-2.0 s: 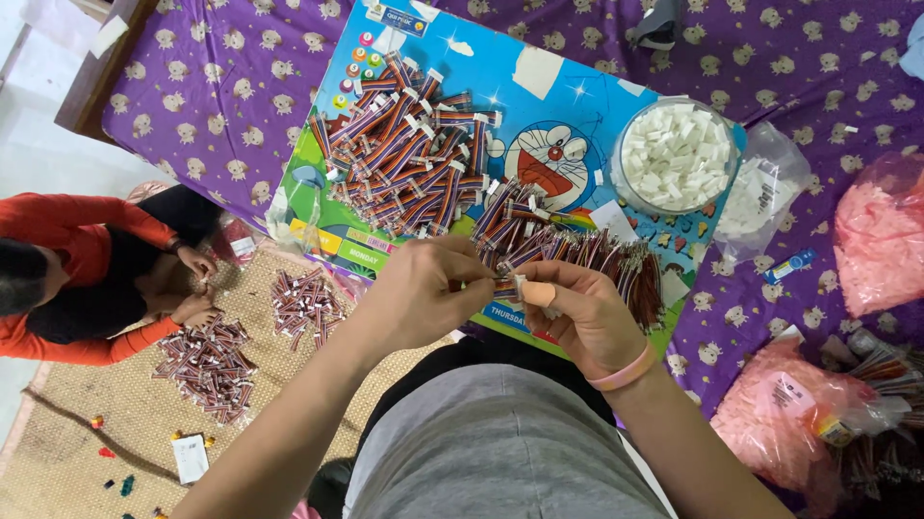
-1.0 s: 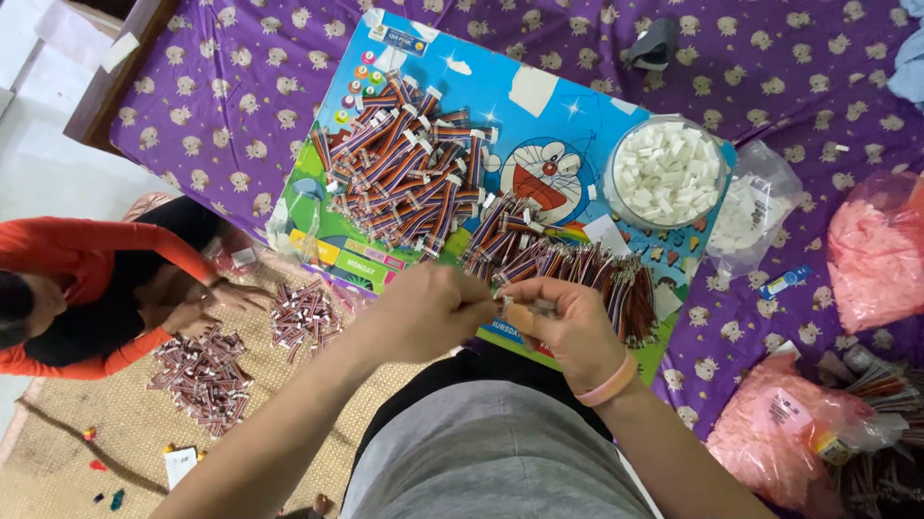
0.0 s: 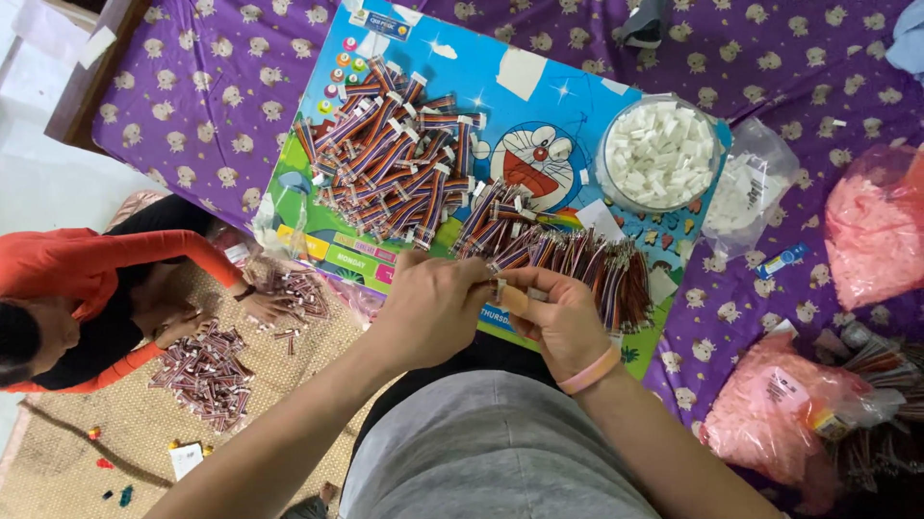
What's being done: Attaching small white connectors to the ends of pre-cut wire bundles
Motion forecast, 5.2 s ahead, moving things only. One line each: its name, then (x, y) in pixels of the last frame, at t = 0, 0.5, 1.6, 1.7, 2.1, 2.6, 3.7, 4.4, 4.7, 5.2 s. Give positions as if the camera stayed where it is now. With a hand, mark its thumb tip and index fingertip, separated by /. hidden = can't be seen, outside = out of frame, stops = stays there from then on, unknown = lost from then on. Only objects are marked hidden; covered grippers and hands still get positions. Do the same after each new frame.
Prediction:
striped wire bundle: hidden hidden (531, 211) (519, 154) (554, 220) (511, 243) (492, 255) (457, 260) (428, 265) (448, 311)
small white connector: hidden hidden hidden hidden hidden hidden hidden hidden (482, 269) (473, 298)
left hand: (489, 292)/(482, 293) (471, 211)/(469, 202) (536, 200)/(527, 198) (524, 166)/(518, 162) (521, 258)/(553, 212) (518, 258)/(518, 271) (508, 266)/(507, 294) (459, 273)/(467, 291) (433, 269)/(447, 280) (454, 319)/(465, 322)
right hand: (500, 293)/(496, 283) (597, 243)/(579, 249) (522, 248)/(509, 241) (533, 257)/(518, 249) (544, 241)/(534, 234) (496, 293)/(501, 309) (497, 226)/(493, 234) (470, 239)/(465, 251) (498, 272)/(472, 240) (477, 301)/(468, 274)

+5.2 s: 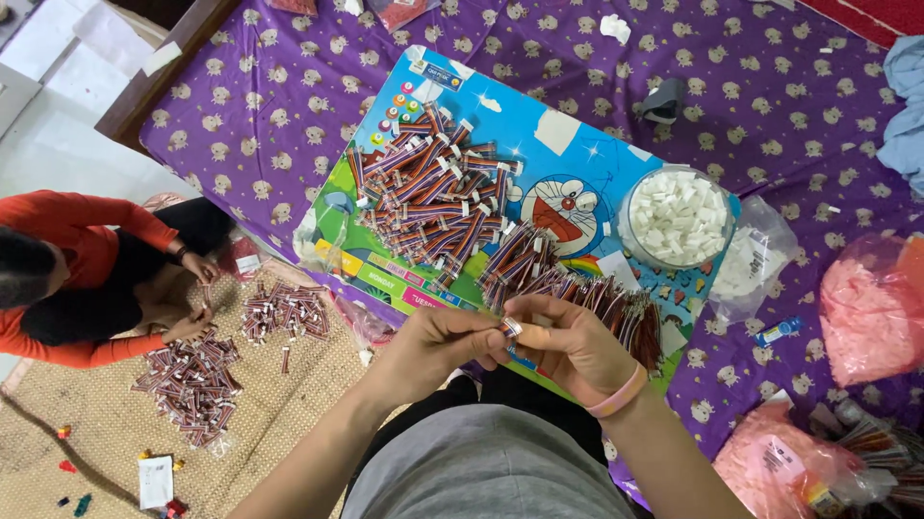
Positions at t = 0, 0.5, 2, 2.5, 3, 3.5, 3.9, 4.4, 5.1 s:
striped wire bundle: (491, 334) (490, 362) (493, 343) (503, 330) (504, 324) (514, 318) (516, 315) (521, 321) hidden
small white connector: (511, 326) (524, 334) (524, 339) (523, 326) (524, 317) (530, 317) (531, 311) (535, 319) hidden
left hand: (501, 340)/(511, 345) (508, 364)/(516, 368) (508, 346)/(503, 355) (516, 338)/(517, 345) (513, 322)/(517, 329) (521, 306)/(519, 322) (526, 323)/(524, 341) (525, 318)/(528, 329) (496, 245)/(495, 256)
right hand: (516, 329)/(508, 304) (532, 339)/(520, 323) (535, 345)/(525, 323) (526, 331)/(522, 320) (530, 320)/(526, 309) (538, 321)/(529, 309) (532, 317)/(526, 306) (533, 326)/(532, 319) (566, 292)/(556, 289)

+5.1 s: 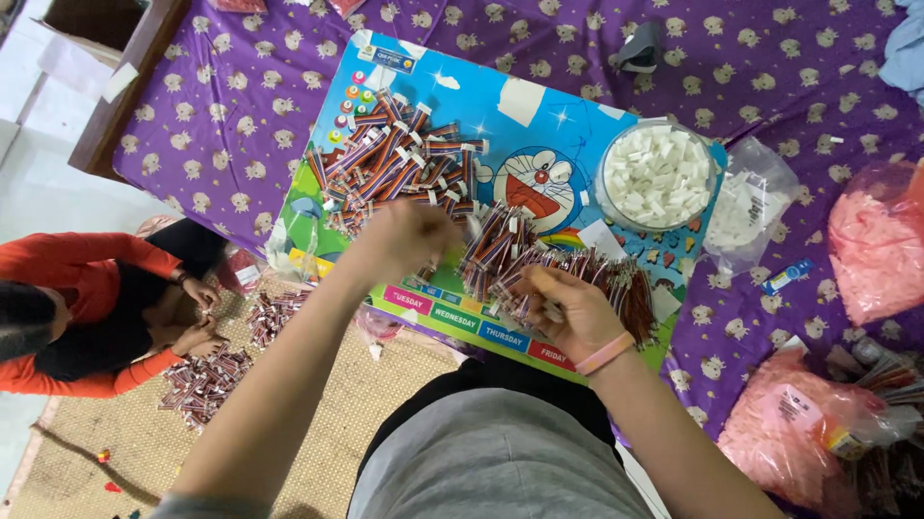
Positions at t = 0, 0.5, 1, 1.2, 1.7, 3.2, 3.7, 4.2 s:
striped wire bundle: hidden (489, 256) (501, 267) (487, 283) (473, 287) (465, 331) (441, 332) (464, 349)
small white connector: hidden hidden hidden hidden hidden hidden (521, 295) (575, 338)
left hand: (451, 236)/(454, 247) (487, 270)/(476, 269) (515, 285)/(524, 287) (485, 252)/(502, 259) (476, 264)/(497, 262) (480, 339)/(489, 347) (470, 319)/(483, 329) (501, 340)/(506, 347)
right hand: (534, 274)/(525, 271) (526, 278)/(517, 280) (501, 303)/(497, 302) (490, 320)/(489, 325) (487, 337)/(485, 334) (495, 330)/(476, 323) (528, 287)/(513, 285) (579, 327)/(567, 324)

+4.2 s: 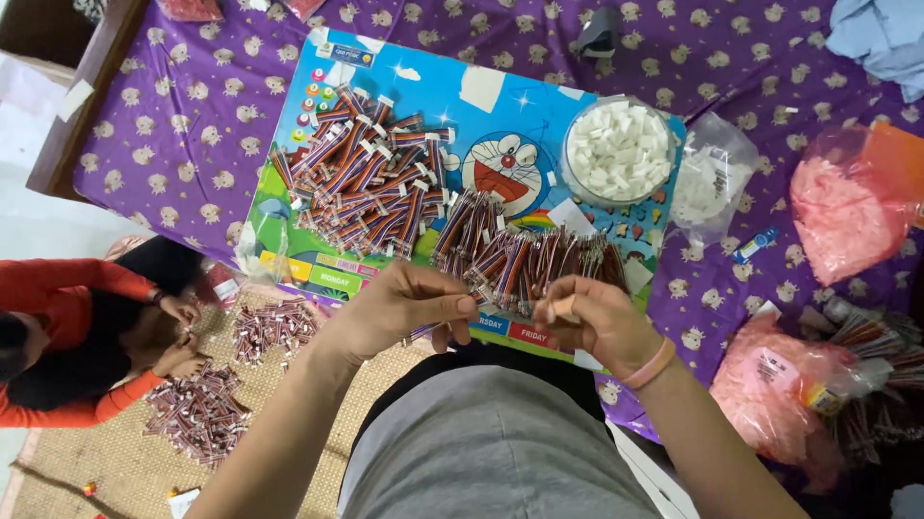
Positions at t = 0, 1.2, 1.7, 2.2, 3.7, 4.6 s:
striped wire bundle: (437, 323) (436, 342) (451, 329) (453, 315) (453, 299) (463, 282)
small white connector: (552, 310) (492, 322) (485, 320) (481, 313) (470, 297) (482, 283)
left hand: (473, 311)/(480, 318) (472, 343)/(481, 348) (460, 339)/(470, 347) (461, 326)/(461, 338) (451, 301)/(446, 323) (454, 288)/(443, 288)
right hand: (555, 298)/(543, 297) (503, 327)/(486, 302) (497, 326)/(484, 303) (486, 319)/(481, 303) (462, 303)/(463, 292) (487, 287)/(483, 273)

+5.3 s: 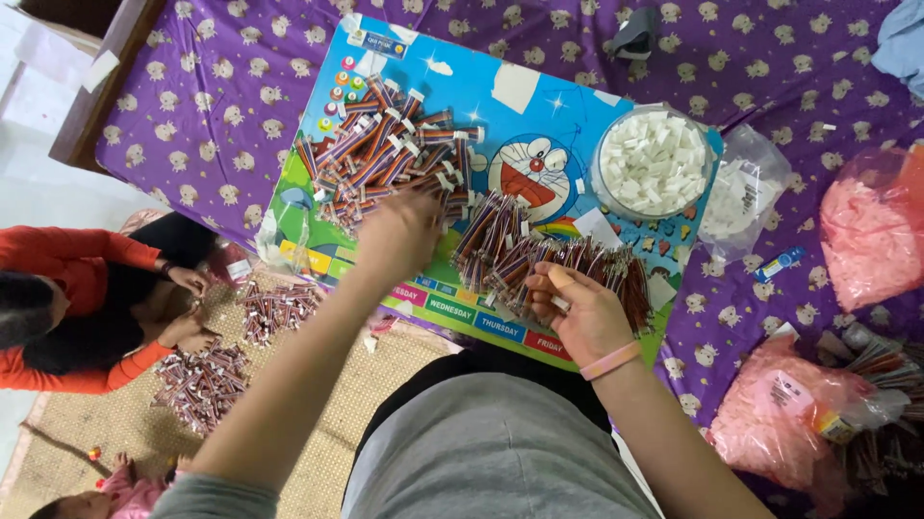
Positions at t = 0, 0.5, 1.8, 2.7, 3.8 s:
striped wire bundle: hidden (483, 276) (478, 315) (493, 324) (487, 311)
left hand: (437, 237)/(425, 220) (477, 258)/(474, 269) (516, 287)/(516, 301) (506, 341)/(515, 351) (492, 329)/(495, 337)
right hand: (552, 271)/(538, 267) (495, 275)/(484, 278) (510, 253)/(506, 262) (503, 310)/(491, 282) (525, 312)/(506, 288)

